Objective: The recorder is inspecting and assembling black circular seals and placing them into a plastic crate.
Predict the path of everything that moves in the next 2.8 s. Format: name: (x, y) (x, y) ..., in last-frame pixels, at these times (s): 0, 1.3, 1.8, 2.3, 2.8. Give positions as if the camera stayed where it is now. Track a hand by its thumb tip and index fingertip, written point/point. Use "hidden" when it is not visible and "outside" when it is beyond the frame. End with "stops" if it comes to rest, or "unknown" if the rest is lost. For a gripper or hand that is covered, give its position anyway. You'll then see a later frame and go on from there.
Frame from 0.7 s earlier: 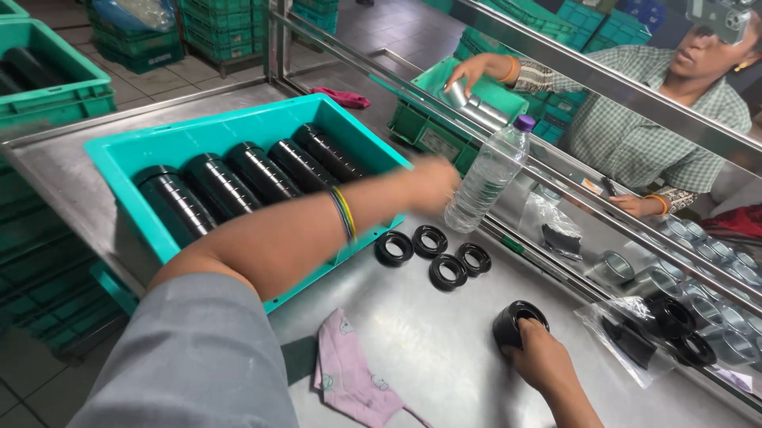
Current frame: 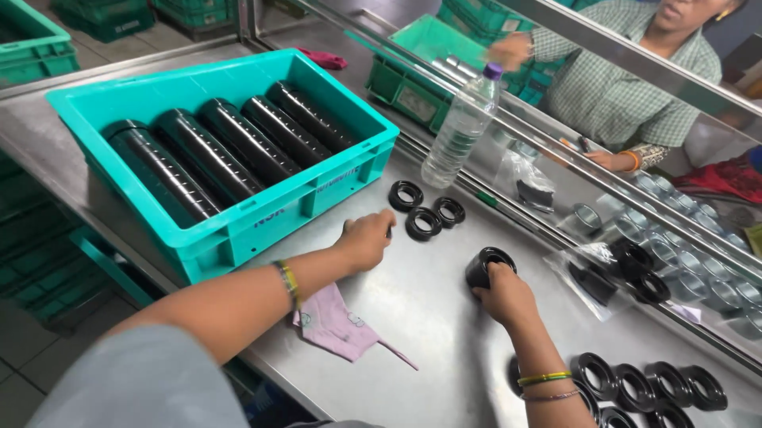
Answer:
left hand: (387, 238)/(393, 224) (302, 90)/(299, 71) (256, 327)/(251, 300) (303, 365)/(293, 335) (295, 341)/(278, 332)

